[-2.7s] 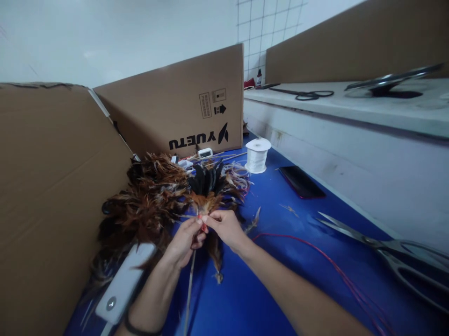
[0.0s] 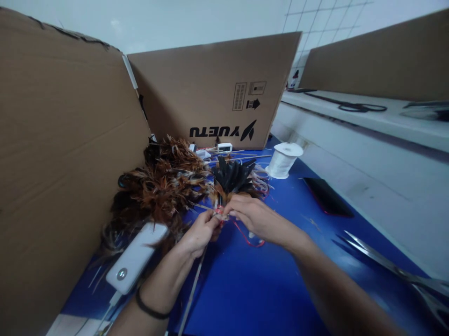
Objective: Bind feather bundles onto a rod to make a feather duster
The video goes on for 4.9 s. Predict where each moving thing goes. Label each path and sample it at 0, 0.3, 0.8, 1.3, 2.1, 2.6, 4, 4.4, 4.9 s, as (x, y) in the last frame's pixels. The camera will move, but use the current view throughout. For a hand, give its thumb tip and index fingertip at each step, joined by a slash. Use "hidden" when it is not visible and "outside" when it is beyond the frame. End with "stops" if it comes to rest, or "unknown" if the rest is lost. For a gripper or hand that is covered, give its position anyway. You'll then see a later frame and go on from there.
feather duster on a rod: (224, 193) (226, 194) (228, 198) (228, 198) (225, 197) (221, 195) (214, 192) (216, 192) (220, 186)
small brown feather bundle: (223, 214) (224, 217) (226, 220) (238, 219) (259, 218) (258, 228) (250, 236) stops
small brown feather bundle: hidden hidden hidden hidden hidden hidden (252, 181) (226, 199) (214, 208)
left hand: (227, 214)/(222, 220) (226, 214)/(222, 220) (229, 219)/(225, 224) (231, 218)/(226, 225) (227, 215)/(222, 221) (225, 213)/(219, 218) (219, 209)/(213, 216) (220, 211)/(216, 216) (223, 214)/(217, 218)
right hand: (232, 212)/(224, 218) (230, 215)/(223, 220) (230, 218)/(226, 224) (230, 219)/(227, 225) (265, 202)/(259, 201) (259, 228)/(251, 225) (259, 186)/(259, 186) (242, 199)/(232, 198) (218, 207)/(217, 213)

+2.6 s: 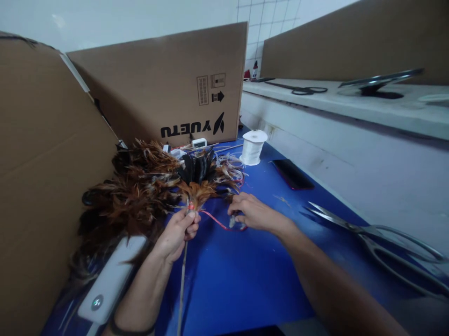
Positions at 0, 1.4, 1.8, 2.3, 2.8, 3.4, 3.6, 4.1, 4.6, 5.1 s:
feather duster on a rod: (194, 194) (187, 192) (189, 192) (193, 185) (197, 185) (198, 186) (197, 186) (195, 197) (195, 193) (196, 190)
small brown feather bundle: (234, 218) (226, 228) (226, 228) (226, 228) (226, 228) (226, 228) (226, 228) (226, 228) hidden hidden
small brown feather bundle: hidden (225, 174) (195, 198) (189, 208) (190, 208) (188, 206) (187, 204) (185, 204) hidden hidden
right hand: (237, 217)/(230, 217) (231, 178)/(231, 177) (210, 194)/(201, 196) (193, 206)/(193, 213) (195, 213)/(194, 217) (194, 214)/(190, 214) (195, 211)/(189, 210) (192, 195)/(186, 197) (138, 221)/(134, 216) (128, 199)/(133, 202)

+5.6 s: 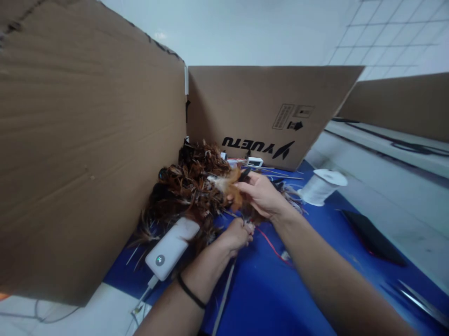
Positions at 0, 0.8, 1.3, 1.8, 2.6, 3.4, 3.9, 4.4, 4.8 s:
feather duster on a rod: (255, 215) (257, 209) (259, 210) (260, 202) (263, 200) (263, 210) (272, 215) (280, 213) (289, 210)
red string: (275, 250) (275, 250) (275, 250) (275, 250) (275, 250) (362, 275) (390, 290) (408, 302) (413, 306)
small brown feather bundle: (227, 186) (265, 266) (269, 235) (253, 212) (248, 211) hidden hidden hidden hidden
left hand: (255, 226)/(252, 228) (257, 225)/(254, 230) (256, 227)/(255, 231) (258, 228)/(257, 230) (261, 227)/(256, 230) (267, 227)/(258, 233) (270, 238)/(267, 237) (268, 233)/(265, 229) (280, 235)/(275, 231)
right hand: (231, 185)/(232, 180) (278, 272)/(269, 268) (278, 241)/(272, 243) (260, 223)/(259, 226) (254, 225)/(255, 227) (265, 233)/(261, 239) (270, 230)/(281, 249) (281, 232)/(288, 249) (286, 228)/(296, 247)

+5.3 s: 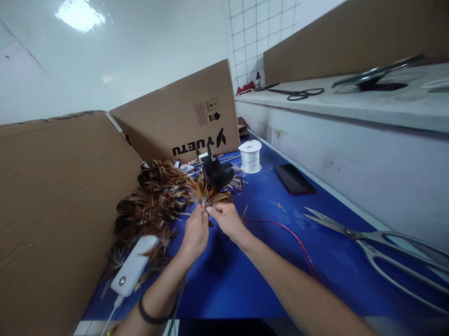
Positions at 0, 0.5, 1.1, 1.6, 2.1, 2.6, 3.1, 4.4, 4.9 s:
feather duster on a rod: (209, 192) (212, 191) (210, 190) (210, 191) (208, 192) (207, 191) (210, 195) (205, 210) (208, 210)
red string: (286, 228) (285, 230) (287, 233) (286, 232) (284, 230) (282, 228) (284, 227) (273, 222) (260, 243)
left hand: (205, 212)/(210, 215) (203, 215)/(204, 205) (205, 215)/(204, 199) (204, 207)/(202, 202) (204, 209)/(203, 204) (205, 207)/(208, 209) (210, 210)/(210, 216) (204, 218)/(209, 226) unknown
right hand: (208, 208)/(214, 219) (211, 208)/(214, 217) (208, 208)/(208, 215) (207, 209)/(211, 218) (208, 208)/(212, 219) (208, 209)/(210, 216) (212, 212)/(216, 222) (205, 230)/(207, 234) (165, 246)/(162, 255)

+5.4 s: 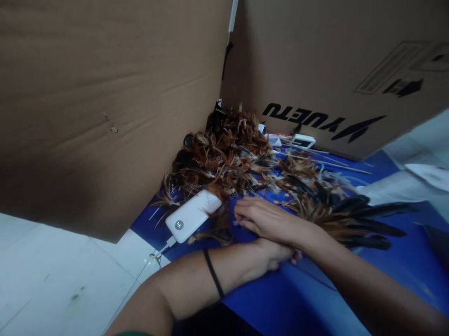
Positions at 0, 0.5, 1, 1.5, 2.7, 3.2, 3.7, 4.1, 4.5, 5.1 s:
feather duster on a rod: (324, 222) (332, 214) (332, 224) (330, 224) hidden hidden (329, 246) (323, 223) (329, 222) (332, 216)
small brown feather bundle: (234, 213) (252, 213) (332, 252) (321, 242) hidden hidden hidden hidden hidden hidden
small brown feather bundle: (219, 229) (219, 229) (219, 229) (219, 229) (219, 229) (199, 236) (269, 223) (317, 244) (317, 247) (308, 239)
left hand: (295, 234)/(300, 245) (309, 239)/(304, 245) (325, 245)/(313, 252) (328, 250)/(320, 253) unknown
right hand: (241, 222)/(240, 224) (258, 213)/(252, 215) (348, 254)/(334, 258) (331, 248)/(319, 248) (320, 240)/(309, 233) (198, 232)/(203, 238) (259, 203)/(265, 204) (341, 245)/(333, 248) (329, 244)/(319, 245) (321, 238)/(318, 233)

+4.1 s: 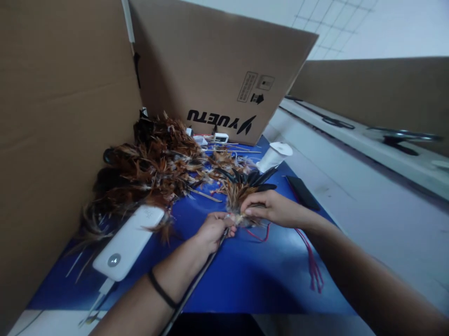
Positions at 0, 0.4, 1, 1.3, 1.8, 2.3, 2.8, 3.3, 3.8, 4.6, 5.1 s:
red string: (265, 238) (265, 238) (265, 238) (265, 238) (265, 238) (265, 238) (265, 238) (265, 238) (265, 238) (319, 244) (323, 248)
left hand: (240, 220)/(239, 221) (238, 223)/(240, 221) (239, 217)/(239, 220) (240, 217)/(238, 220) (241, 218)/(240, 221) (244, 217)/(241, 222) (241, 216)/(237, 220) (246, 218)/(242, 222) (247, 216)/(243, 225) (248, 217)/(242, 223) (249, 219)/(242, 225)
right hand: (246, 211)/(244, 215) (243, 213)/(239, 216) (239, 210)/(237, 208) (265, 215)/(265, 206) (244, 220)/(242, 224) (245, 212)/(246, 223) (256, 219)/(259, 230) (246, 220)/(247, 225) (240, 214)/(241, 221) (247, 224)/(245, 223) (244, 223)/(252, 236)

